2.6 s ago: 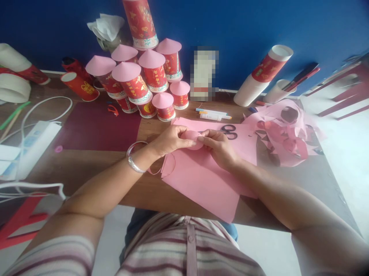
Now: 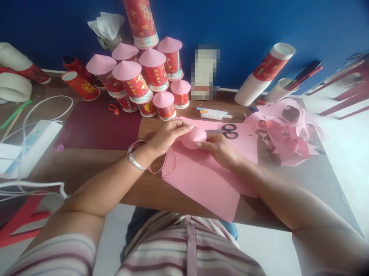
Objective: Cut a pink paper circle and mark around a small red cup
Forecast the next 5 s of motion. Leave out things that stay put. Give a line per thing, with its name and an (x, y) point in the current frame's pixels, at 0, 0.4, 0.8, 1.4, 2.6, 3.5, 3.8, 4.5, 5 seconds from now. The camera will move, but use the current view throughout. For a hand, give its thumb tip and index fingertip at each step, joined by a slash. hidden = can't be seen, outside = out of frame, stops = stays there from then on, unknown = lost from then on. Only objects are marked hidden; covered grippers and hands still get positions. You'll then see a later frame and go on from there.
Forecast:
pink paper cone: (194, 138) (194, 138) (193, 138) (194, 138) (193, 137) (196, 132) (195, 133) (197, 129) (195, 132)
left hand: (196, 125)/(193, 134) (197, 126)/(191, 134) (195, 126)/(190, 134) (196, 125)/(191, 135) (194, 124)/(190, 132) (190, 119)/(190, 130) unknown
right hand: (193, 143)/(195, 145) (194, 141)/(196, 144) (201, 132)/(204, 137) unknown

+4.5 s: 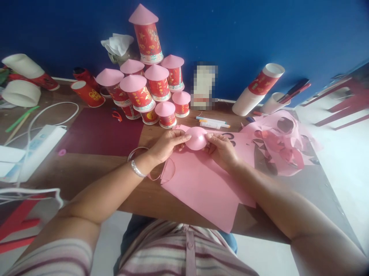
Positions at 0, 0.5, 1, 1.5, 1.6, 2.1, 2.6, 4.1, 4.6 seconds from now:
pink paper cone: (196, 138) (194, 141) (194, 140) (188, 152) (190, 147) (193, 145) (194, 143) (193, 140) (192, 139)
left hand: (194, 136)/(185, 142) (195, 136)/(187, 142) (195, 137)/(190, 142) (201, 144)/(190, 147) (197, 138)/(188, 144) (195, 137)/(189, 143) (194, 137)/(190, 141) (189, 130)/(184, 136) (188, 129)/(185, 134)
right hand: (205, 133)/(206, 141) (199, 141)/(199, 143) (198, 141)/(200, 143) (189, 150)/(198, 154) (189, 150)/(197, 153) (194, 146)/(199, 149) (198, 141)/(202, 146) (200, 139)/(201, 144) (201, 138)/(202, 144)

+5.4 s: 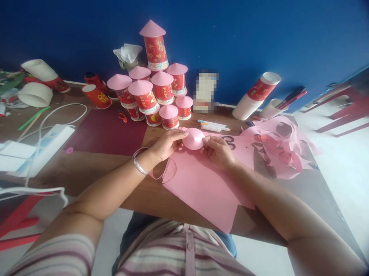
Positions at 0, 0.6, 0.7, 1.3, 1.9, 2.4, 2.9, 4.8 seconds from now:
pink paper cone: (194, 139) (192, 139) (188, 135) (156, 137) stops
left hand: (191, 134)/(186, 135) (188, 134)/(182, 137) (183, 131)/(177, 134) (156, 133)/(151, 135) (147, 135)/(144, 137) (171, 154)/(170, 153) (193, 145)/(192, 152) (200, 136)/(203, 130)
right hand: (202, 138)/(204, 145) (202, 138)/(203, 143) (202, 138)/(201, 141) (198, 143)/(196, 142) (197, 144)/(196, 143) (194, 149)/(192, 149) (192, 154)/(193, 160) (228, 108)/(245, 93)

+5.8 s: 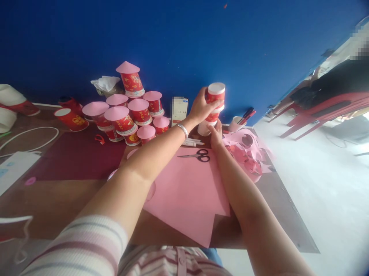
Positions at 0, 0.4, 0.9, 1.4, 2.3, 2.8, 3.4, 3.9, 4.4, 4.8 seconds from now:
small red paper cup: (216, 97) (186, 139) (178, 149) (173, 156) (174, 157) (177, 159) stops
white marker with orange end: (195, 141) (195, 141) (195, 141) (195, 141) (195, 141) (191, 139) (194, 141) (184, 145) (184, 145) (193, 138)
orange marker cap: hidden hidden (183, 141) (183, 141) (183, 141) (182, 139) (185, 138) (170, 142) (165, 146) (169, 153)
left hand: (221, 101)/(214, 92) (195, 144)/(190, 127) unknown
right hand: (207, 124)/(212, 116) (206, 125)/(215, 115) (209, 127)/(220, 115) (184, 151)/(179, 147) (196, 144)/(196, 148) (194, 145)/(191, 142) (198, 142)/(197, 142) (184, 145)/(186, 145) (190, 141)/(192, 142) (195, 138)/(199, 140)

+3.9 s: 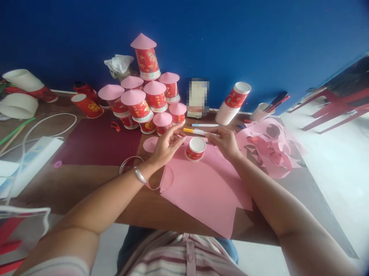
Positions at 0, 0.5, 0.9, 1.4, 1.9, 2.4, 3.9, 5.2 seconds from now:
small red paper cup: (196, 149) (196, 149) (196, 149) (196, 149) (196, 149) (197, 149) (187, 146) (184, 143)
white marker with orange end: (204, 133) (204, 134) (215, 126) (212, 128) (212, 127) (215, 127) (213, 145) (213, 165)
orange marker cap: (188, 130) (183, 134) (185, 142) (185, 141) hidden hidden hidden hidden
left hand: (186, 138)/(184, 125) (185, 135)/(184, 136) (184, 143)/(188, 143) (182, 141)/(186, 144) (178, 143)/(186, 134) (199, 152)/(197, 142) (190, 142)/(195, 144) (186, 139)/(188, 139)
right hand: (204, 133)/(205, 134) (212, 129)/(212, 131) (218, 125)/(220, 129) (220, 124)/(218, 127) (220, 123)/(217, 127) (221, 120)/(217, 126) (207, 138)/(207, 148) (196, 160)/(198, 162)

